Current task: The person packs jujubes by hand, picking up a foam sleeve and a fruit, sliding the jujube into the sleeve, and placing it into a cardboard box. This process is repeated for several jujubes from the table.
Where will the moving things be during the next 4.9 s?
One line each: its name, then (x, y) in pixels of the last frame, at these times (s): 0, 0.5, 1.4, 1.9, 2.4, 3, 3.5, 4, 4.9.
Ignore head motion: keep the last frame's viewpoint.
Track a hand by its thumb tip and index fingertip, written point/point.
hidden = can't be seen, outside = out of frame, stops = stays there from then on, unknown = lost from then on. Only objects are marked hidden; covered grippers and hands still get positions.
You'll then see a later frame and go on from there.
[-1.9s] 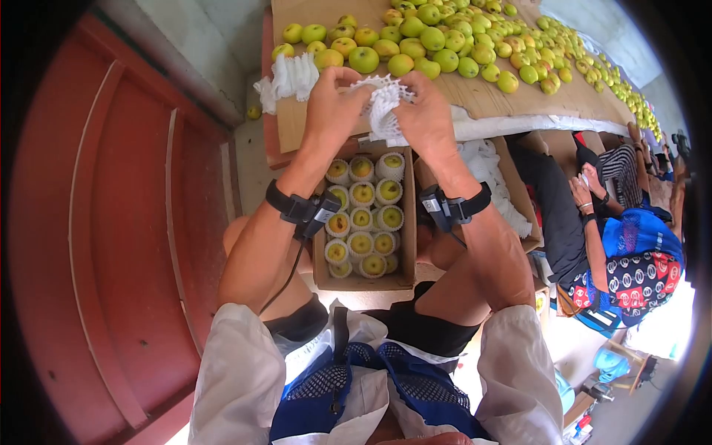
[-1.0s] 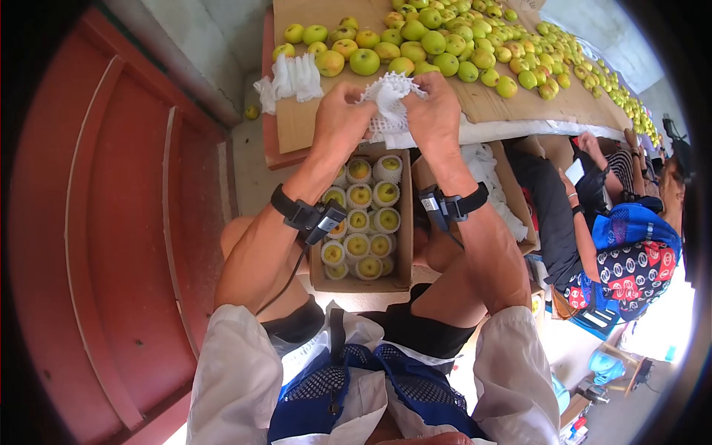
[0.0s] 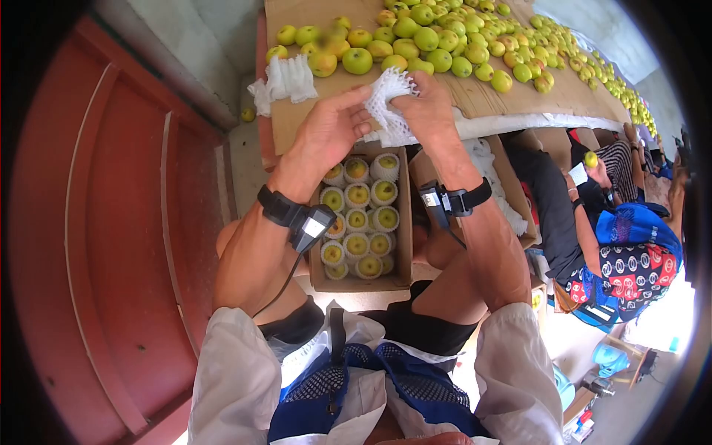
white foam net sleeve: (390, 102) (384, 82) (370, 84) (367, 96) (375, 117) (264, 67) (262, 76) (258, 71) (254, 69)
green jujube: (394, 63) (394, 63) (394, 63) (394, 63) (394, 63) (394, 63) (390, 67) (386, 75) (361, 80)
left hand: (365, 88)/(374, 87) (357, 76)/(362, 63) (338, 73)/(357, 60) (338, 84)/(363, 72) (345, 74)/(375, 81) (226, 73)/(242, 53) (229, 85)/(243, 64) (225, 82)/(237, 62) (221, 82)/(233, 63)
right hand: (389, 98)/(398, 84) (394, 82)/(389, 83) (421, 66)/(394, 73) (396, 80)/(383, 82) (398, 87)/(386, 85) (435, 69)/(439, 67) (388, 77)/(393, 53) (375, 85)/(387, 64) (368, 68)/(354, 75)

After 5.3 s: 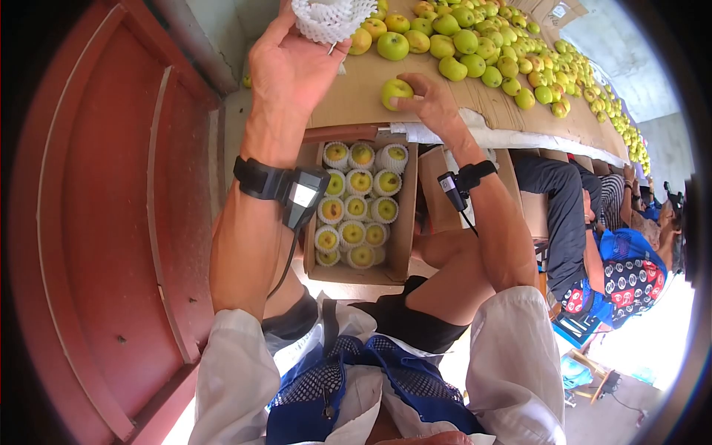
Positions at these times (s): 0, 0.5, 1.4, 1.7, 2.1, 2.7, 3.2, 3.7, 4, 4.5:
white foam net sleeve: (332, 16) (348, 15) (386, 41) (388, 44) (397, 49) (414, 55) (438, 52) (434, 64) (436, 74) (431, 76)
left hand: (289, 7)/outside (303, 10)/outside (369, 25)/(376, 15) (375, 31)/(381, 33) (392, 38)/(389, 40) (417, 50)/(408, 47) (419, 39)/(414, 44) (394, 31)/(413, 42) (405, 47)/(416, 46) (410, 45)/(420, 40)
right hand: (393, 101)/(399, 78) (396, 112)/(406, 80) (437, 50)/(430, 48) (398, 75)/(416, 57) (409, 62)/(416, 56) (431, 54)/(429, 55) (471, 56)/(463, 46) (471, 61)/(451, 49) (465, 63)/(446, 55) (453, 66)/(442, 63)

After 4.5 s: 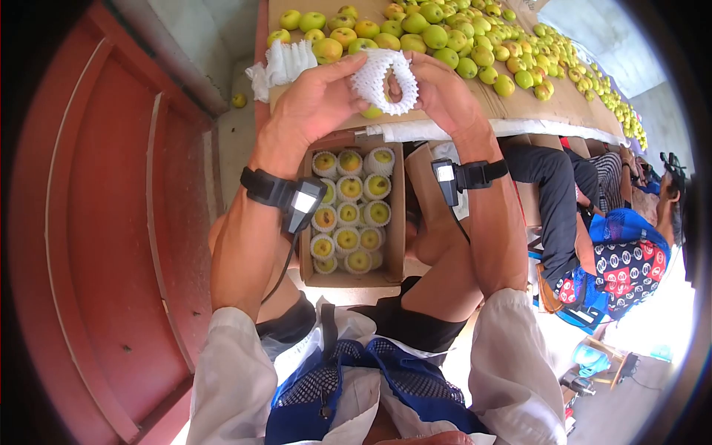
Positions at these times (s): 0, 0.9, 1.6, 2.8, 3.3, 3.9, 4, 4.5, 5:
white foam net sleeve: (385, 81) (381, 95) (374, 103) (378, 90) (381, 87) (381, 79) (379, 78) (361, 79) (355, 92)
green jujube: (372, 107) (372, 107) (375, 102) (378, 87) (381, 82) (381, 72) (379, 72) (361, 74) (355, 89)
left hand: (357, 57)/(369, 48) (362, 78)/(363, 82) (355, 83)/(348, 91) (348, 73)/(357, 79) (350, 73)/(363, 77) (352, 57)/(375, 60) (347, 57)/(370, 60) (323, 51)/(344, 65) (328, 62)/(335, 72)
right hand: (408, 67)/(397, 66) (396, 77)/(391, 80) (383, 85)/(387, 90) (390, 60)/(393, 66) (396, 54)/(393, 61) (406, 43)/(396, 51) (406, 42)/(396, 53) (398, 56)/(391, 63) (356, 98)/(379, 58)

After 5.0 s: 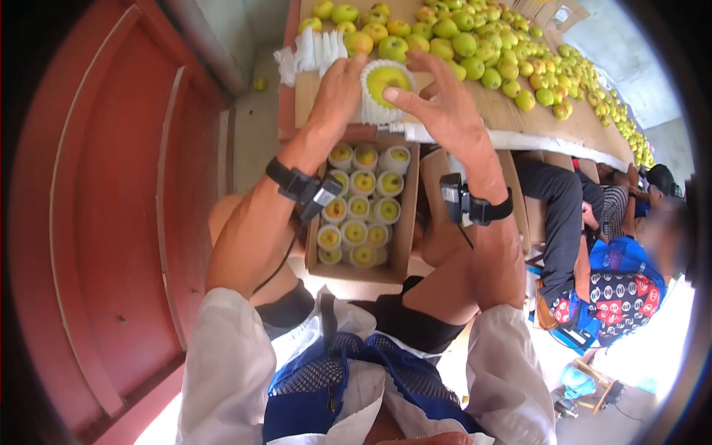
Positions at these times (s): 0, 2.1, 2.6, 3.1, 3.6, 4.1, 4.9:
white foam net sleeve: (386, 90) hidden hidden hidden hidden (390, 229) (390, 229)
green jujube: (387, 87) hidden hidden hidden hidden (392, 227) (392, 227)
white foam net sleeve: hidden hidden hidden hidden hidden (275, 68) (283, 40)

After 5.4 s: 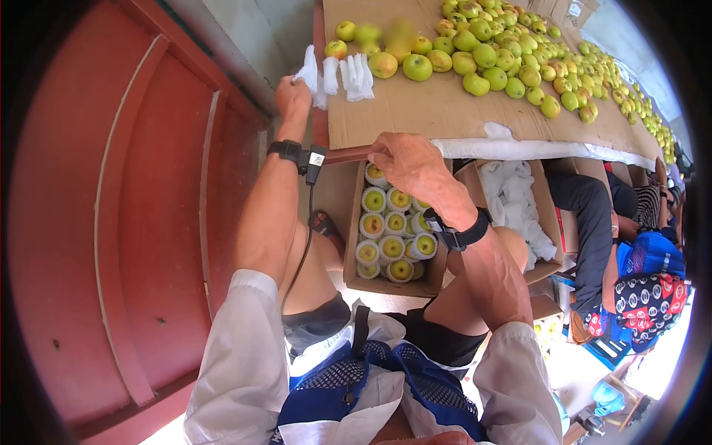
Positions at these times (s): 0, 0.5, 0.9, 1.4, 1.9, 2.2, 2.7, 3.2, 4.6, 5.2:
white foam net sleeve: (307, 70) (336, 60) (401, 70) (423, 89) (412, 91) (409, 94) (414, 105) (417, 120) (450, 124) (449, 133)
left hand: (300, 78)/(296, 77) (317, 69)/(324, 68) (364, 69)/(378, 68) (415, 90)/(419, 91) (404, 90)/(407, 92) (401, 93)/(402, 95) (406, 103)/(402, 101) (413, 116)/(410, 112) (421, 99)/(436, 97) (427, 115)/(441, 113)
right hand: (377, 156)/(381, 154) (392, 135)/(394, 135) (432, 87)/(431, 83) (428, 93)/(429, 88) (430, 90)/(445, 72) (428, 96)/(438, 78) (427, 105)/(437, 87) (430, 118)/(441, 105) (458, 109)/(444, 98) (454, 118)/(443, 110)

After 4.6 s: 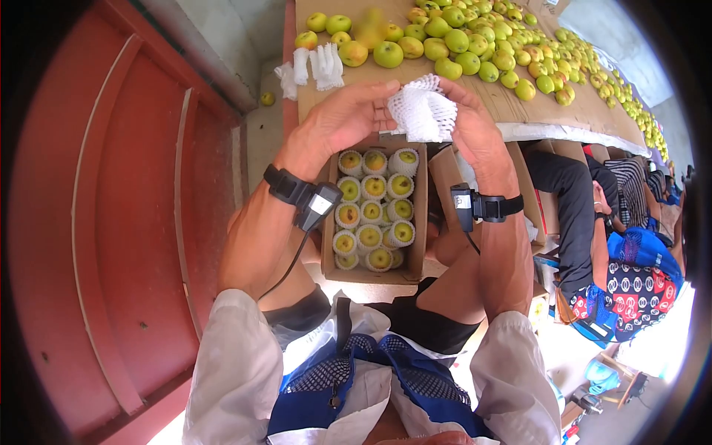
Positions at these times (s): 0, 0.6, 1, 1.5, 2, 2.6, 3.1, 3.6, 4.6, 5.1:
white foam net sleeve: (422, 110) (421, 120) (405, 115) (403, 117) (425, 106) (410, 118) (418, 113) (430, 104) (413, 104) (425, 114)
left hand: (390, 85)/(407, 83) (396, 102)/(412, 99) (396, 100)/(400, 92) (399, 100)/(388, 90) (400, 100)/(405, 96) (392, 107)/(383, 99) (393, 81)/(405, 87) (414, 106)/(414, 82) (387, 92)/(407, 82) (397, 86)/(419, 89)
right hand: (430, 94)/(415, 84) (426, 104)/(414, 97) (422, 104)/(412, 100) (412, 104)/(413, 100) (437, 95)/(424, 90) (427, 107)/(418, 103) (430, 108)/(419, 101) (433, 103)/(423, 96) (448, 83)/(429, 82) (442, 90)/(429, 90)

